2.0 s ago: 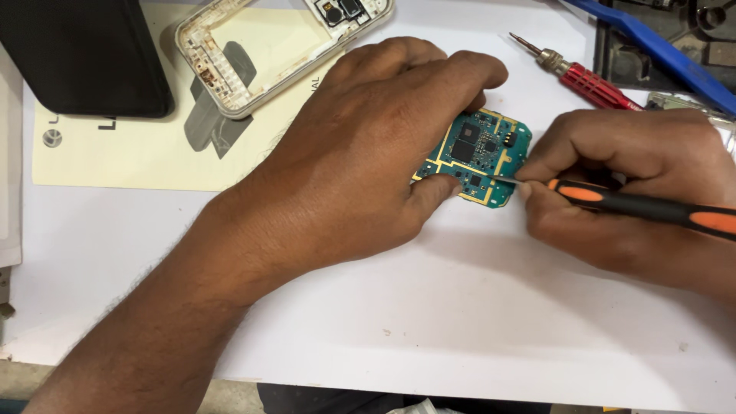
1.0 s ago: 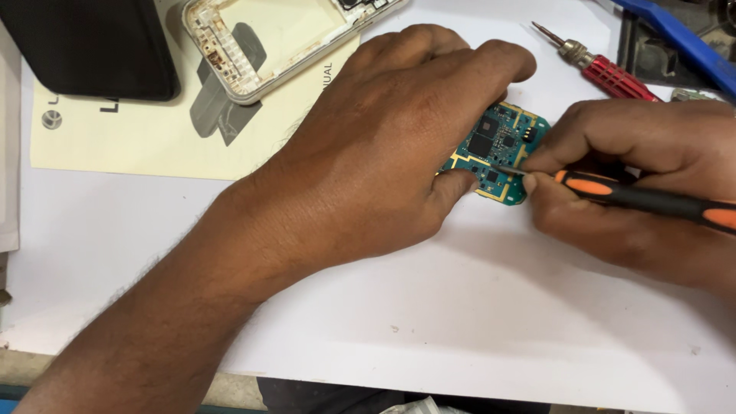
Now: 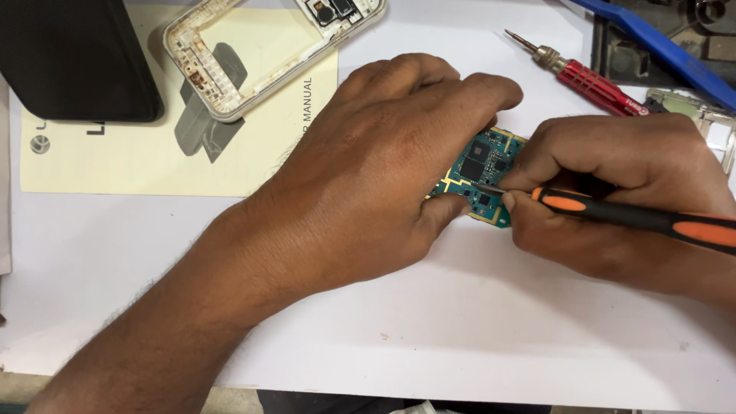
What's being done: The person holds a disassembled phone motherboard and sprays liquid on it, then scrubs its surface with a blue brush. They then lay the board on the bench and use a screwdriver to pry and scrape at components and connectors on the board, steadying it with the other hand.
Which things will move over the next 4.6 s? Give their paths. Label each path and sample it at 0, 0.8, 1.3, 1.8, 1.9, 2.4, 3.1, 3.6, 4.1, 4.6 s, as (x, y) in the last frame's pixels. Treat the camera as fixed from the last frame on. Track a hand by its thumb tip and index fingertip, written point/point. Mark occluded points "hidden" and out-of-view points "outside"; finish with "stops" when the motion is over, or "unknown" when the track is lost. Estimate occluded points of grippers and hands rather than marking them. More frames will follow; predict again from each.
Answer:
green phone motherboard: (469, 170) (467, 168) (465, 167) (465, 166) (466, 165) (450, 192) (457, 180) stops
black and orange screwdriver: (628, 216) (624, 209) (642, 212) (665, 210) (663, 203) (662, 190) (647, 201) (631, 199) stops
left hand: (467, 209)/(515, 104) (458, 206)/(508, 101) (461, 211)/(508, 99) (462, 209)/(511, 98) (460, 204)/(502, 96) (466, 136)/(423, 94) (451, 201)/(486, 92) stops
right hand: (514, 206)/(519, 203) (516, 207)/(520, 198) (527, 210)/(537, 204) (543, 220)/(551, 207) (541, 206)/(547, 198) (537, 173)/(540, 166) (527, 187)/(531, 173) (511, 180)/(526, 171) (512, 180)/(523, 169) (521, 187)/(521, 176)

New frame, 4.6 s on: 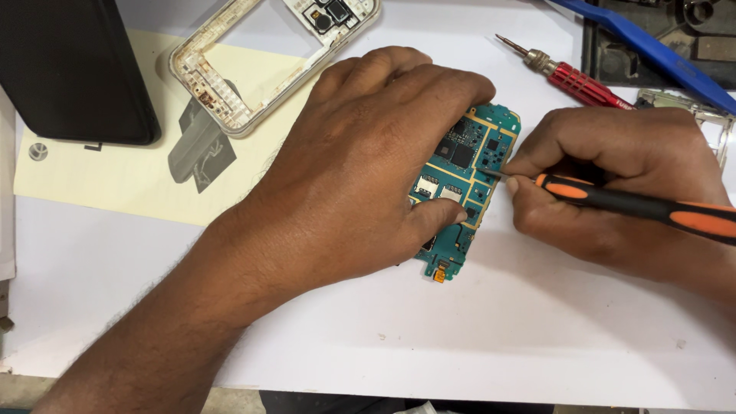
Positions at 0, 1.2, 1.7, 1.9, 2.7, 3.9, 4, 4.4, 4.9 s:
black and orange screwdriver: (630, 204) (629, 209) (627, 215) (627, 215) (641, 211) (632, 215) (632, 216) (630, 226) (623, 235)
left hand: (455, 208)/(482, 101) (455, 205)/(483, 100) (455, 203)/(482, 99) (455, 205)/(482, 101) (456, 208)/(485, 100) (435, 187)/(481, 100) stops
right hand: (519, 192)/(520, 181) (515, 193)/(521, 185) (511, 200)/(516, 192) (514, 203)/(519, 195) (527, 204)/(524, 201) (516, 201)/(520, 195) (515, 208)/(516, 200) (516, 211)/(518, 203) (511, 215)/(519, 210)

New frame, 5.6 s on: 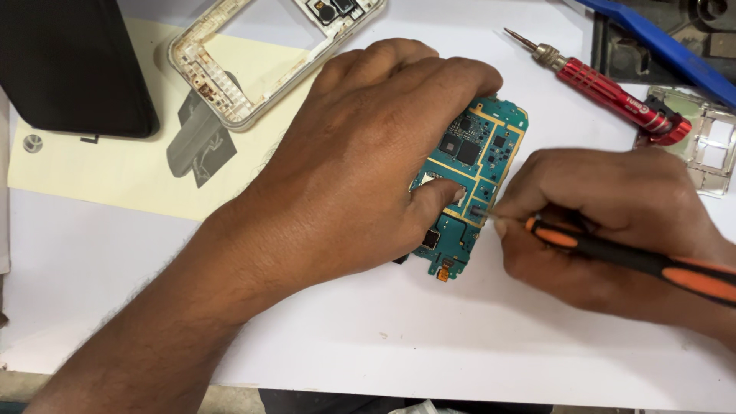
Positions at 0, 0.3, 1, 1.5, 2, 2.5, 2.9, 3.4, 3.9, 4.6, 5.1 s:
green phone motherboard: (458, 179) (458, 179) (458, 179) (458, 179) (457, 179) (457, 180) (457, 179) (458, 180) (457, 179) (471, 171) (460, 174)
black and orange screwdriver: (623, 256) (621, 260) (622, 256) (631, 235) (637, 237) (631, 236) (647, 232) (649, 233) (657, 231) (690, 195) (682, 177)
left hand: (442, 186)/(489, 94) (443, 186)/(491, 94) (443, 188)/(490, 93) (440, 185)/(491, 91) (440, 188)/(492, 90) (439, 186)/(489, 93) (437, 186)/(491, 89) (435, 184)/(489, 92) (431, 169)/(490, 85) (463, 229)/(498, 84) (397, 203)/(512, 94)
right hand: (514, 233)/(517, 219) (509, 239)/(513, 222) (511, 236)/(515, 216) (520, 217)/(524, 209) (523, 223)/(531, 215) (518, 222)/(526, 211) (536, 235)/(542, 226) (535, 234)/(543, 232) (532, 230)/(542, 223) (564, 160)/(574, 153) (565, 135)/(564, 134)

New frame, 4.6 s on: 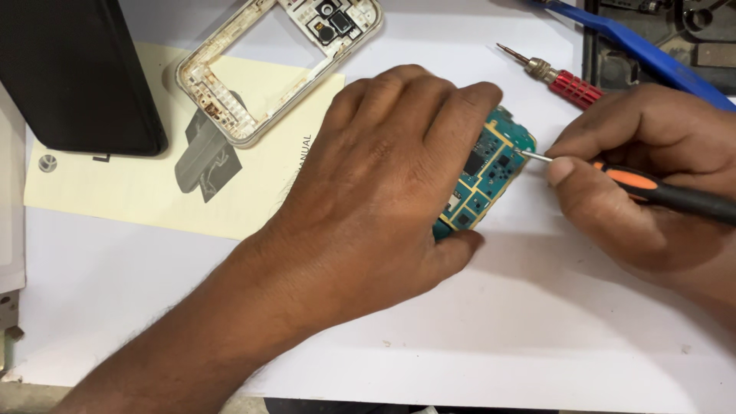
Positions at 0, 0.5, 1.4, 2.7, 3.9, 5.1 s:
green phone motherboard: (469, 181) (459, 184) (464, 186) (447, 178) (458, 190) (461, 188)
black and orange screwdriver: (684, 200) (676, 182) (643, 225) (621, 226) (603, 232) (603, 219)
left hand: (463, 237)/(492, 97) (398, 212)/(506, 106) (454, 230)/(472, 79) (423, 218)/(455, 74) (437, 229)/(472, 94) (444, 232)/(478, 91)
right hand: (560, 168)/(570, 161) (560, 143)/(560, 142) (532, 232)/(525, 214) (506, 212)/(511, 204) (494, 214)/(502, 204) (489, 205)/(499, 198)

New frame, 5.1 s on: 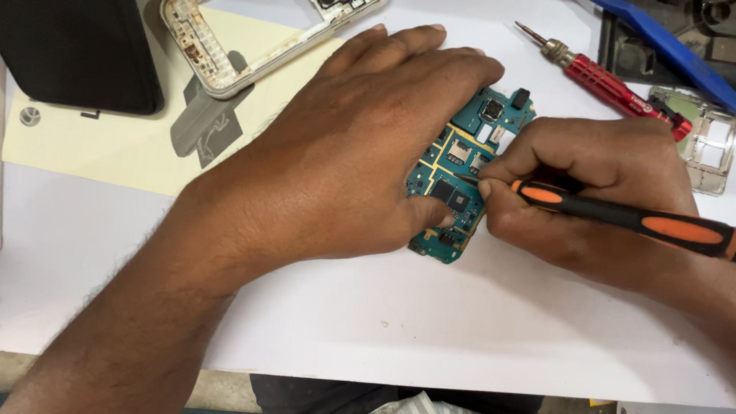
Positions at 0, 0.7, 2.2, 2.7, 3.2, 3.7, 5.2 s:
black and orange screwdriver: (605, 212) (585, 210) (625, 227) (642, 232) (636, 239) (639, 238) (643, 234)
right hand: (490, 194)/(501, 187) (472, 190)/(482, 177) (510, 213)/(521, 214) (520, 220)/(525, 218) (514, 222)/(526, 218) (515, 222)/(525, 215) (526, 223)/(531, 221)

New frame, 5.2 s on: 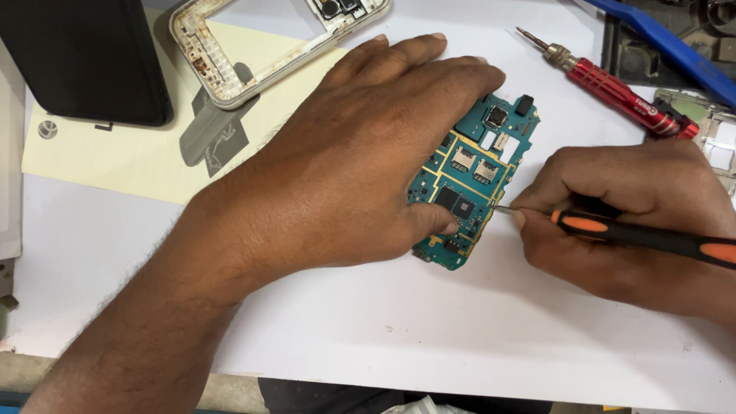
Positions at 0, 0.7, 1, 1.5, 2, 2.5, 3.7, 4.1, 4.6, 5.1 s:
green phone motherboard: (468, 181) (470, 182) (469, 181) (470, 181) (469, 182) (469, 181) (469, 182) (465, 189) (447, 189) (461, 179)
black and orange screwdriver: (652, 237) (654, 236) (656, 234) (658, 234) (661, 231) (661, 230) (657, 221) (681, 183) (649, 163) (637, 152)
left hand: (445, 221)/(490, 82) (444, 221)/(488, 80) (445, 220)/(488, 79) (444, 220)/(487, 80) (442, 222)/(489, 81) (442, 221)/(489, 79) (440, 224)/(487, 76) (461, 138)/(492, 49) (478, 161)/(500, 78) (471, 142)/(479, 77)
right hand: (532, 227)/(538, 225) (530, 230)/(541, 231) (527, 215)/(532, 213) (528, 216)/(536, 211) (534, 208)/(543, 209) (529, 203)/(536, 201) (536, 191)/(544, 187) (549, 134)/(558, 130) (536, 122)/(541, 120) (537, 107)/(544, 106)

